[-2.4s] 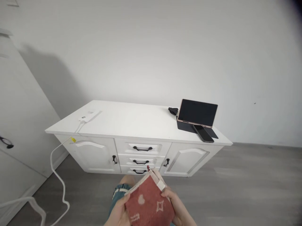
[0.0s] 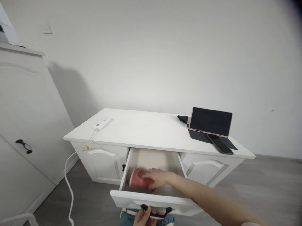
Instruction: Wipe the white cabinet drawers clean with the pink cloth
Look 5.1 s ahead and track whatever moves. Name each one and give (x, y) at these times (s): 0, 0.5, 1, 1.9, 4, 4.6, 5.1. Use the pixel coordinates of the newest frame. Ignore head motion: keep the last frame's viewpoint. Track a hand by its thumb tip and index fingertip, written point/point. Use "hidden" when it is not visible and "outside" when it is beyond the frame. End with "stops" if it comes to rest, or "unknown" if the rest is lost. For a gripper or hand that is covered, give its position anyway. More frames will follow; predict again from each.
pink patterned cloth: (140, 180) (138, 174) (144, 155) (160, 155) (130, 177) (177, 186) (136, 186)
white drawer with black handle: (156, 203) (155, 203) (154, 204) (155, 204) hidden (155, 179) (156, 178)
right hand: (150, 187)/(141, 176) (141, 180)/(134, 178) (150, 163)/(143, 155) (166, 160)/(160, 151) (128, 189)/(122, 183) (176, 191)/(180, 184) (138, 184)/(139, 184)

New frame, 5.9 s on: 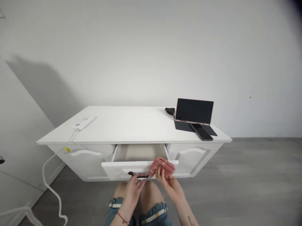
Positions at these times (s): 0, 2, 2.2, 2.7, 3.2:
pink patterned cloth: (162, 168) hidden hidden (167, 180) (164, 176)
white drawer with black handle: (140, 170) (141, 152) stops

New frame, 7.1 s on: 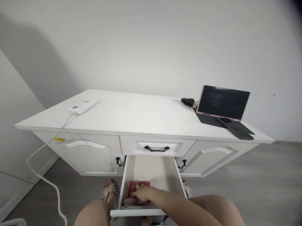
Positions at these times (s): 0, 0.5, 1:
pink patterned cloth: (137, 191) (155, 164) (159, 171)
right hand: (141, 205)/(130, 199) (155, 168)/(152, 159) (166, 172)/(157, 167)

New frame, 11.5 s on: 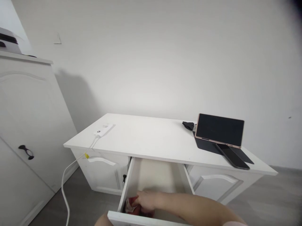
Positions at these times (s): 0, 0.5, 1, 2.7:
pink patterned cloth: (134, 207) (127, 195) (159, 186) (153, 186)
white drawer with black handle: hidden (162, 201) (159, 190) (158, 189)
right hand: (141, 213)/(135, 213) (135, 191)/(126, 189) (152, 198)/(150, 193) (153, 184)/(153, 182)

